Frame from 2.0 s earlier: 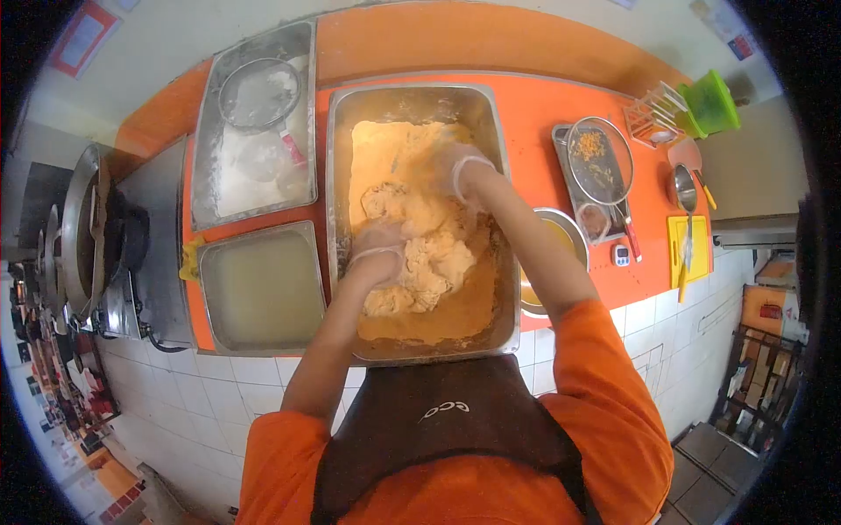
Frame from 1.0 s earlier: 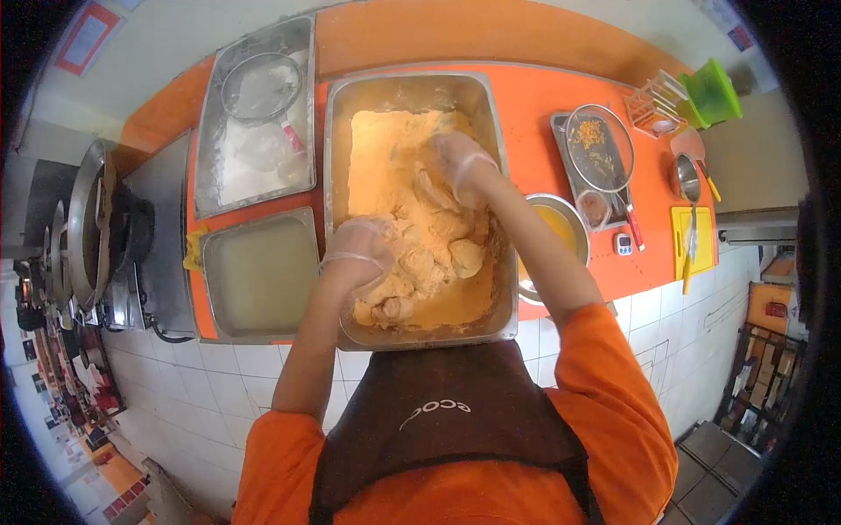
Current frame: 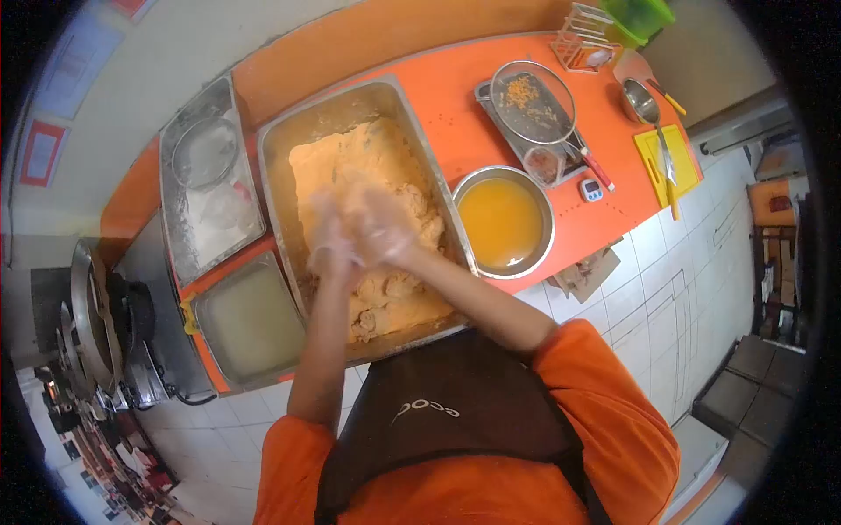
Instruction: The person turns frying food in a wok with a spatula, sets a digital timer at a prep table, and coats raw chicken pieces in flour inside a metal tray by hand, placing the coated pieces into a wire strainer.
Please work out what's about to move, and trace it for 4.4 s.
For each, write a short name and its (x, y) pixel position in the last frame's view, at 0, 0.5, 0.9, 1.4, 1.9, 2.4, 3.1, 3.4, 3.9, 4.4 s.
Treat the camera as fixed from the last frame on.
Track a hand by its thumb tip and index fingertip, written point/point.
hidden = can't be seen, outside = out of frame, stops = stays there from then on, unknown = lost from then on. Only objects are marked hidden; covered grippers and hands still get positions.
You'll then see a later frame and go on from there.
wire strainer with red handle: (534, 102) (534, 102) (534, 102) (534, 102) (531, 103) (416, 73) (317, 159) stops
flour-coated chicken piece: hidden hidden hidden hidden hidden hidden hidden (333, 258) (323, 253) (315, 225)
flour-coated chicken piece: hidden hidden hidden hidden hidden hidden hidden (371, 223) (371, 220) (330, 233)
left hand: (330, 213)/(344, 208) (320, 205)/(328, 184) (379, 247)/(365, 230) (365, 247)/(367, 240) (353, 241)/(349, 242) (329, 271)/(324, 263) (334, 273)/(336, 256) (339, 277)/(336, 261) (326, 267)/(319, 243) (330, 246)/(312, 213)
right hand: (354, 223)/(353, 209) (363, 182)/(348, 170) (359, 162)/(352, 162) (359, 143)/(346, 146) (579, 147)/(580, 141) (511, 95)/(513, 92) (404, 238)/(391, 227) (395, 236)/(385, 223) (388, 227)/(382, 215) (346, 236)/(343, 225)

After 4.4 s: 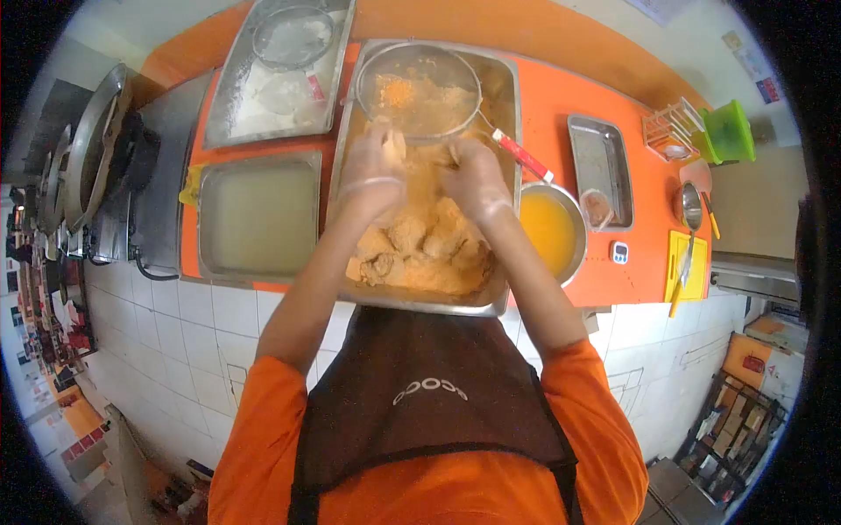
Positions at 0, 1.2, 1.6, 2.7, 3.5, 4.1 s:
flour-coated chicken piece: (393, 147) (400, 93) stops
flour-coated chicken piece: (448, 155) (453, 98) (453, 98) (453, 98) (453, 98) hidden
flour-coated chicken piece: hidden (421, 173) (420, 177) (411, 110) (411, 110) hidden
flour-coated chicken piece: hidden hidden hidden (379, 166) (418, 172) (411, 59)
flour-coated chicken piece: hidden hidden hidden (480, 185) (446, 170) (473, 139)
left hand: (400, 174)/(400, 135) (432, 182)/(433, 168) (427, 192)/(425, 161) (383, 175)/(384, 168) (421, 182)/(415, 166) (413, 58)/(396, 34)
right hand: (434, 170)/(434, 159) (450, 190)/(448, 179) (453, 184)/(452, 175) (483, 196)/(486, 186) (462, 177)/(462, 164) (481, 144)/(472, 121)

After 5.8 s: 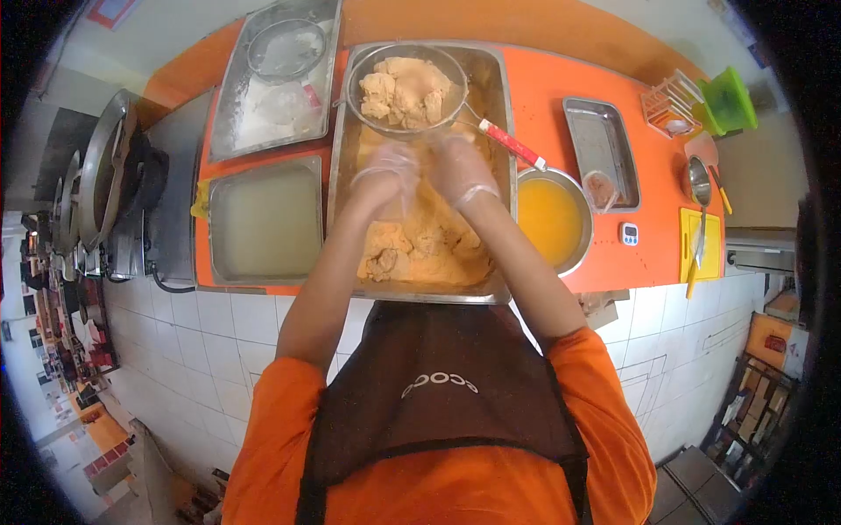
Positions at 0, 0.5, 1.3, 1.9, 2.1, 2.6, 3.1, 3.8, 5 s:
flour-coated chicken piece: (409, 164) (390, 131) (383, 94) (383, 94) hidden hidden hidden hidden hidden
flour-coated chicken piece: (435, 155) (448, 113) (411, 110) (411, 110) hidden hidden hidden hidden hidden
flour-coated chicken piece: hidden hidden (391, 179) (402, 173) (404, 177) (380, 189) (399, 200) (396, 89) hidden
flour-coated chicken piece: hidden hidden (437, 159) (436, 163) (440, 155) (459, 169) (478, 178) (430, 91) hidden
left hand: (413, 168)/(413, 160) (383, 111)/(380, 104) (396, 185)/(382, 181) (402, 178)/(395, 169) (388, 161)/(384, 151) (391, 207)/(393, 196) (415, 208)/(409, 189) (402, 175)/(392, 172) (391, 180)/(387, 163)
right hand: (437, 162)/(429, 144) (448, 112)/(439, 95) (432, 167)/(441, 148) (438, 178)/(440, 154) (431, 173)/(432, 151) (465, 178)/(463, 160) (476, 179)/(473, 175) (472, 165)/(472, 160) (469, 170)/(470, 155)

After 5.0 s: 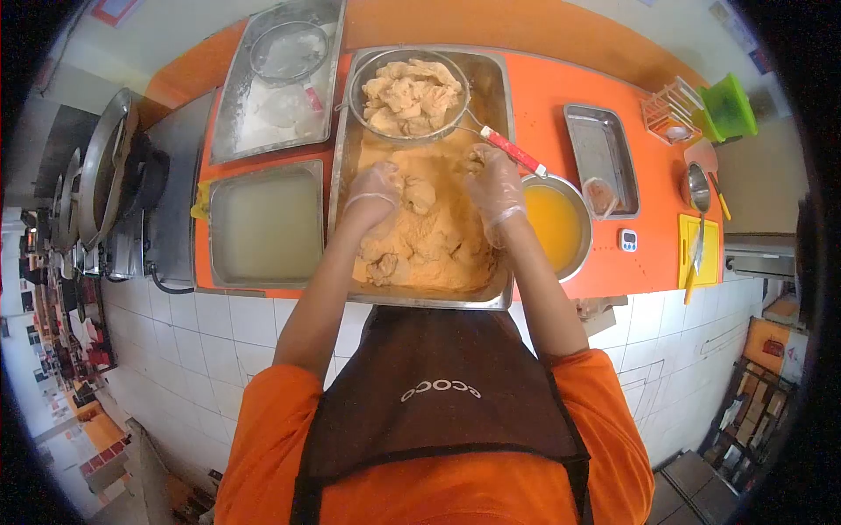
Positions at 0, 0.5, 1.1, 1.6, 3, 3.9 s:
flour-coated chicken piece: (419, 196) (429, 188) (417, 171) (374, 77) (385, 64) (385, 64)
flour-coated chicken piece: (473, 161) (477, 166) (448, 165) (462, 93) (435, 100) hidden
flour-coated chicken piece: hidden hidden hidden hidden (381, 206) (401, 148)
flour-coated chicken piece: hidden hidden hidden hidden (472, 158) (452, 110)
left hand: (393, 185)/(388, 168) (428, 205)/(422, 169) (412, 164)/(404, 165) (371, 65)/(361, 60) (384, 208)/(371, 210) (394, 129)/(391, 123)
right hand: (470, 176)/(471, 161) (475, 175)/(477, 164) (448, 170)/(446, 160) (474, 103)/(470, 79) (466, 180)/(458, 163) (449, 116)/(446, 101)

